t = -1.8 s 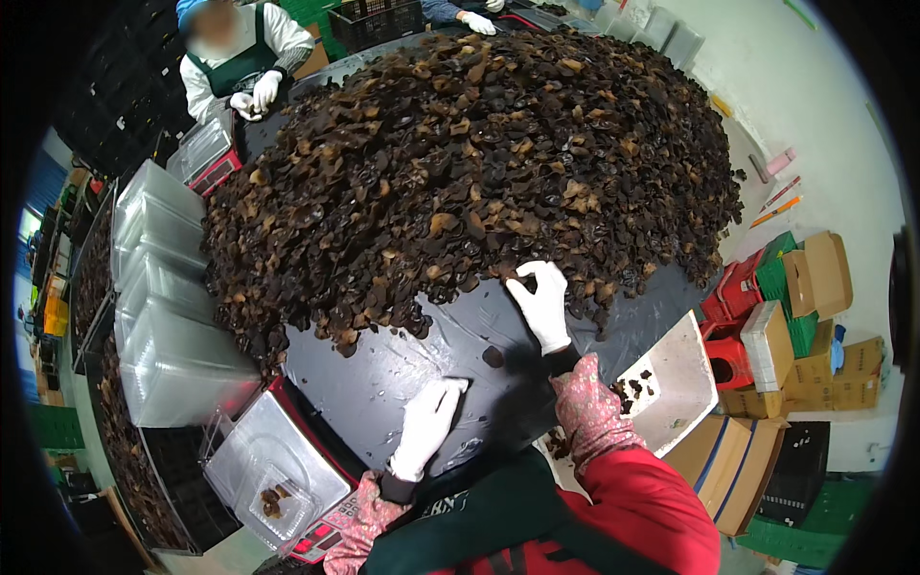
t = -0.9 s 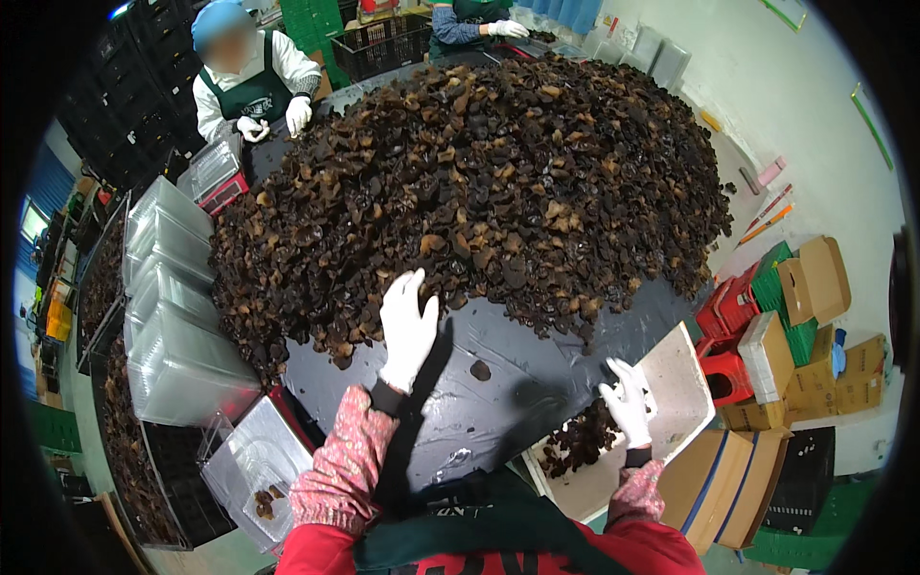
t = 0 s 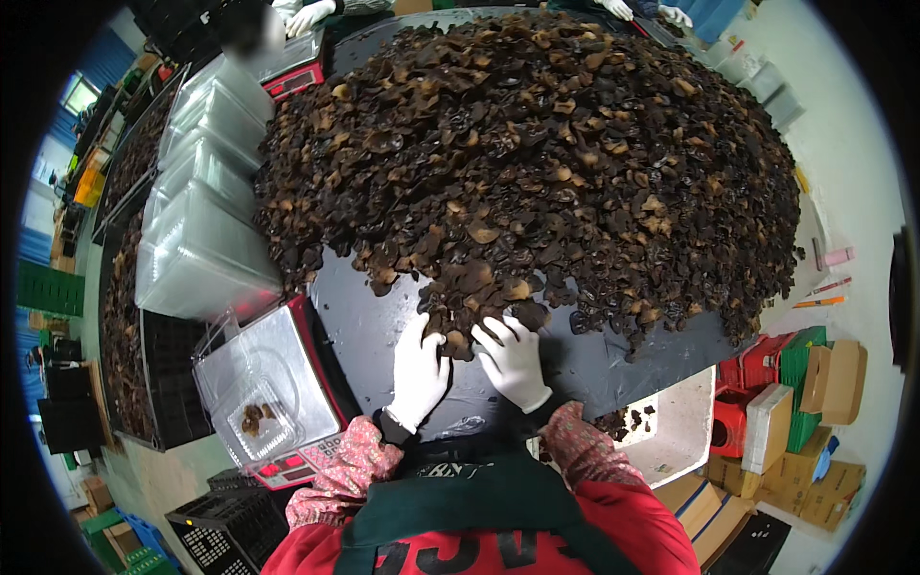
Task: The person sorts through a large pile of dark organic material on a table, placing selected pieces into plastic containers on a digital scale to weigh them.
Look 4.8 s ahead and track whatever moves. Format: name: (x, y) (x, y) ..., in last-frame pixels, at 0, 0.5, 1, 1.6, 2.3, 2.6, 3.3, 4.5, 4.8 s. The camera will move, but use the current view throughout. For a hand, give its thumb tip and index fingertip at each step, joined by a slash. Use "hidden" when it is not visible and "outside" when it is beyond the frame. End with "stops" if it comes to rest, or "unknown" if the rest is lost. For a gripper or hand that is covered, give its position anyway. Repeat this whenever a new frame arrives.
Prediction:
light brown fungus piece: hidden hidden hidden hidden hidden hidden hidden (508, 307) (527, 327)
left hand: (442, 356)/(438, 338) (403, 377)/(398, 358) (428, 373)/(418, 351) (408, 370)/(402, 363) (401, 323)/(383, 305) (402, 329)/(398, 326) (478, 350)/(484, 337) (407, 404)/(395, 372) (401, 397)/(402, 361)
right hand: (483, 355)/(478, 329) (504, 279)/(510, 249) (500, 322)/(497, 301) (445, 380)/(446, 368) (480, 367)/(466, 364) (482, 366)/(472, 364) (559, 363)/(577, 333) (521, 312)/(516, 302) (544, 331)/(534, 319)

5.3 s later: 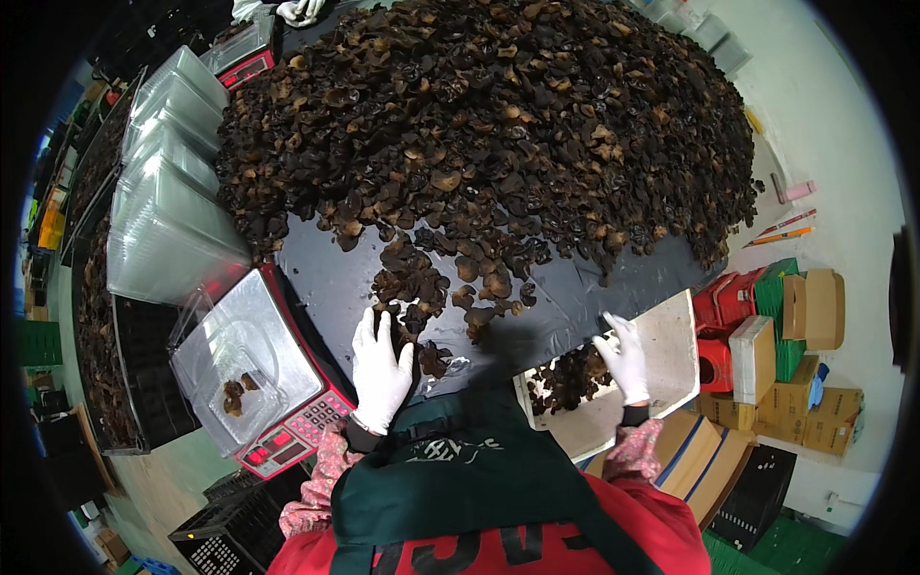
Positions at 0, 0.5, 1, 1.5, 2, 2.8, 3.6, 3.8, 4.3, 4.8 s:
handful of dark fungus pieces: hidden hidden hidden hidden (403, 315) (221, 402) (237, 398) (237, 398) hidden hidden
handful of dark fungus pieces: hidden hidden hidden hidden hidden hidden (385, 303) (393, 332) (224, 394) hidden
left hand: (410, 347)/(384, 312) (421, 366)/(365, 322) (427, 343)/(365, 302) (431, 324)/(426, 299) (406, 333)/(397, 309) (224, 421)/(198, 395) (351, 350)/(354, 332) (394, 324)/(399, 308) (216, 392)/(208, 381) (247, 384)/(239, 366)
right hand: (596, 341)/(606, 318) (516, 311)/(518, 302) (529, 328)/(554, 278) (444, 268)/(432, 240) (478, 215)/(477, 215) (230, 405)/(226, 392) (403, 308)/(403, 301) (411, 358)/(404, 345) (469, 240)/(474, 213) (449, 313)/(439, 301)

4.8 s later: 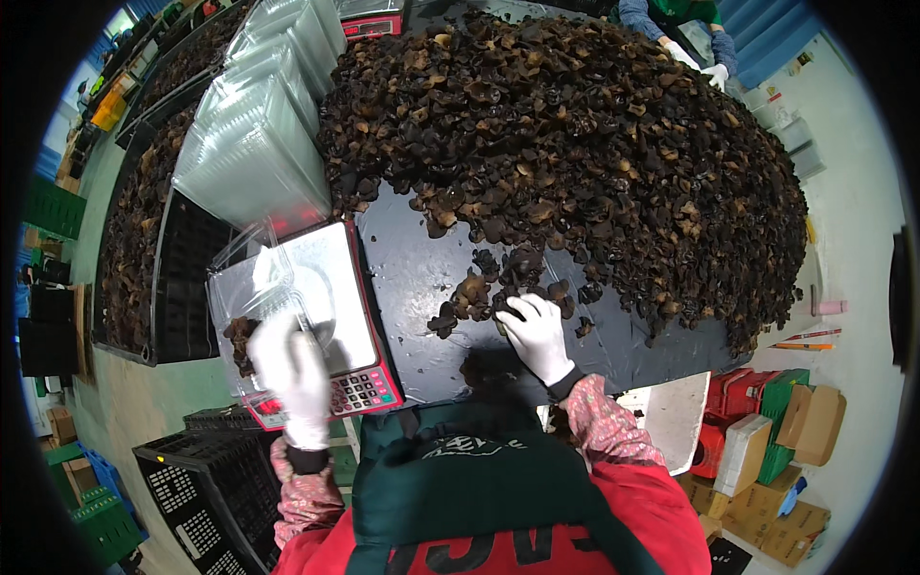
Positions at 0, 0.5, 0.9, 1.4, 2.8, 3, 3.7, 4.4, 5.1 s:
small bunch of dark fungus pieces: hidden hidden hidden hidden hidden hidden hidden (352, 291) (502, 329)
left hand: (295, 335)/(293, 314) (485, 296)/(480, 248) (452, 324)/(447, 305) (464, 340)/(452, 311) (262, 371)/(235, 345) (283, 374)/(234, 338) (303, 358)/(248, 311) (315, 344)/(292, 316) (324, 336)/(293, 310)
right hand: (507, 328)/(502, 314) (492, 302)/(507, 248) (502, 274)/(504, 258) (572, 314)/(579, 303) (496, 300)/(500, 287) (517, 275)/(526, 269) (289, 308)/(303, 288) (336, 268)/(326, 267) (497, 297)/(485, 298)

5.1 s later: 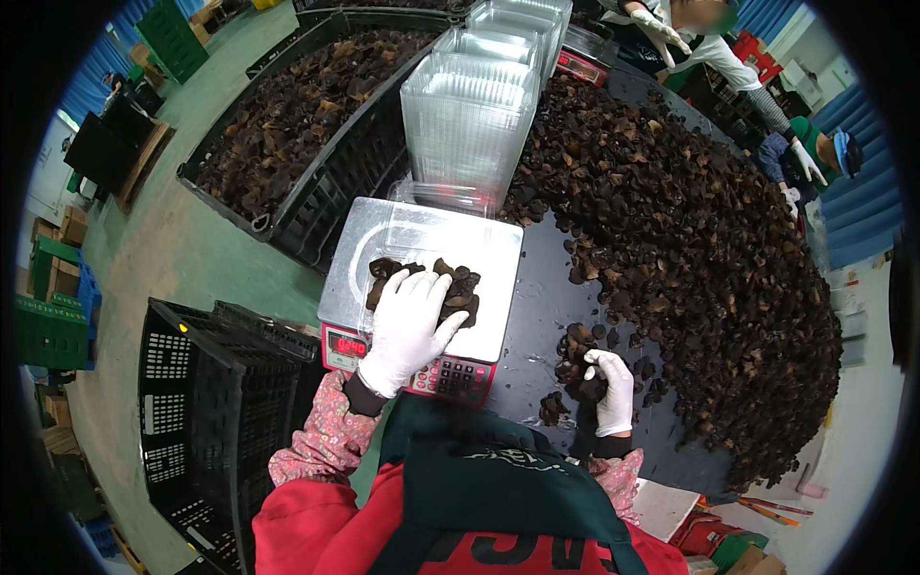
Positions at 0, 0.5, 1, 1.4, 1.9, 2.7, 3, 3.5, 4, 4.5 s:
small bunch of dark fungus pieces: (594, 384) (629, 375) (613, 384) hidden hidden hidden hidden hidden hidden hidden
dark brown fungus piece: hidden hidden hidden hidden hidden hidden (464, 280) (539, 374) hidden hidden
left hand: (460, 314)/(447, 276) (474, 340)/(477, 317) (555, 416)/(568, 405) (584, 382)/(588, 333) (371, 348)/(380, 335) (367, 323)/(368, 303) (360, 328)/(356, 306) (530, 389)/(533, 361) (537, 423)/(539, 404) (544, 407)/(549, 375)
right hand: (603, 357)/(593, 353) (649, 357)/(642, 348) (631, 373)/(628, 359) (636, 326)/(635, 312) (456, 321)/(456, 287) (411, 327)/(414, 295) (446, 284)/(448, 264) (541, 387)/(542, 373) (649, 375)/(653, 369) (569, 339)/(573, 329)

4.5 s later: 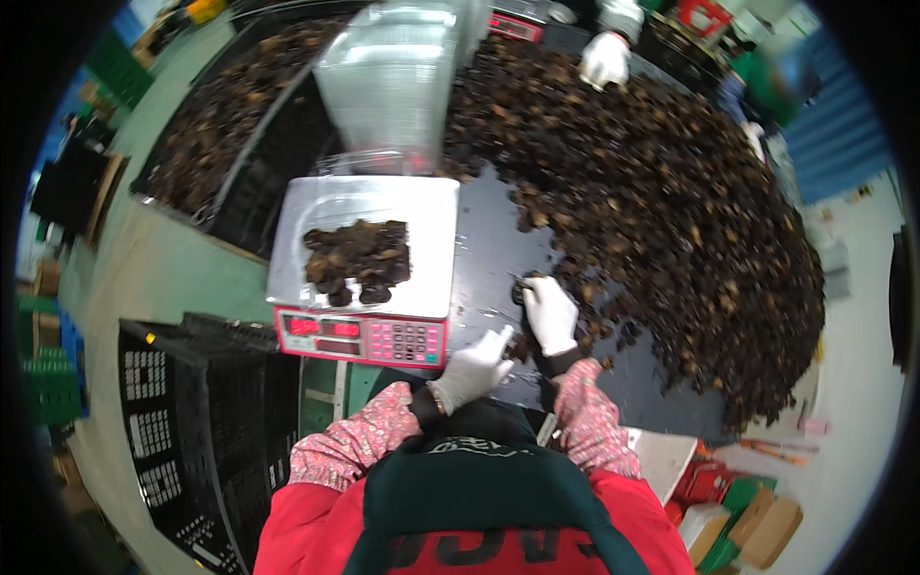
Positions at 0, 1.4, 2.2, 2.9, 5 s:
clear plastic clamshell container: (359, 244) (359, 244) (369, 267) (372, 263) hidden
left hand: (511, 364)/(511, 330) (236, 310)/(253, 296) (306, 309)/(336, 303) (308, 313)/(306, 292) (95, 335)/(93, 320)
right hand: (526, 291)/(530, 281) (508, 219)/(504, 217) (433, 274)/(449, 266) (452, 287)/(445, 290) (500, 380)/(506, 357)

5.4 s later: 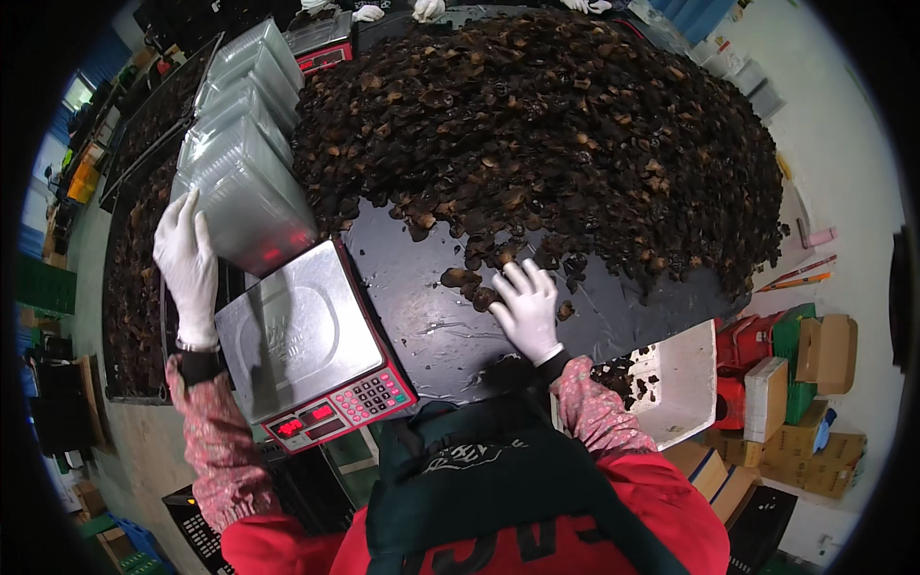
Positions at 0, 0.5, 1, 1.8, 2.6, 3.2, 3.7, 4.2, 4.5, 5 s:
clump of dark fungus pieces: hidden hidden hidden (526, 263) (469, 339) (417, 350) (351, 371) (296, 388) stops
left hand: (196, 220)/(197, 199) (194, 200)/(192, 197) (169, 185)/(172, 187) (321, 407)/(321, 401) (461, 332)/(466, 324) (400, 335)/(408, 325) (328, 353)/(311, 338) (494, 320)/(465, 272) (525, 309)/(519, 262) (506, 285)/(503, 280)
right hand: (496, 308)/(500, 280) (554, 286)/(554, 275) (506, 255)/(507, 241) (542, 277)/(520, 238) (557, 336)/(565, 307) (487, 317)/(503, 256) (492, 315)/(493, 300) (551, 280)/(577, 242) (543, 281)/(547, 274) (529, 280)/(544, 234)

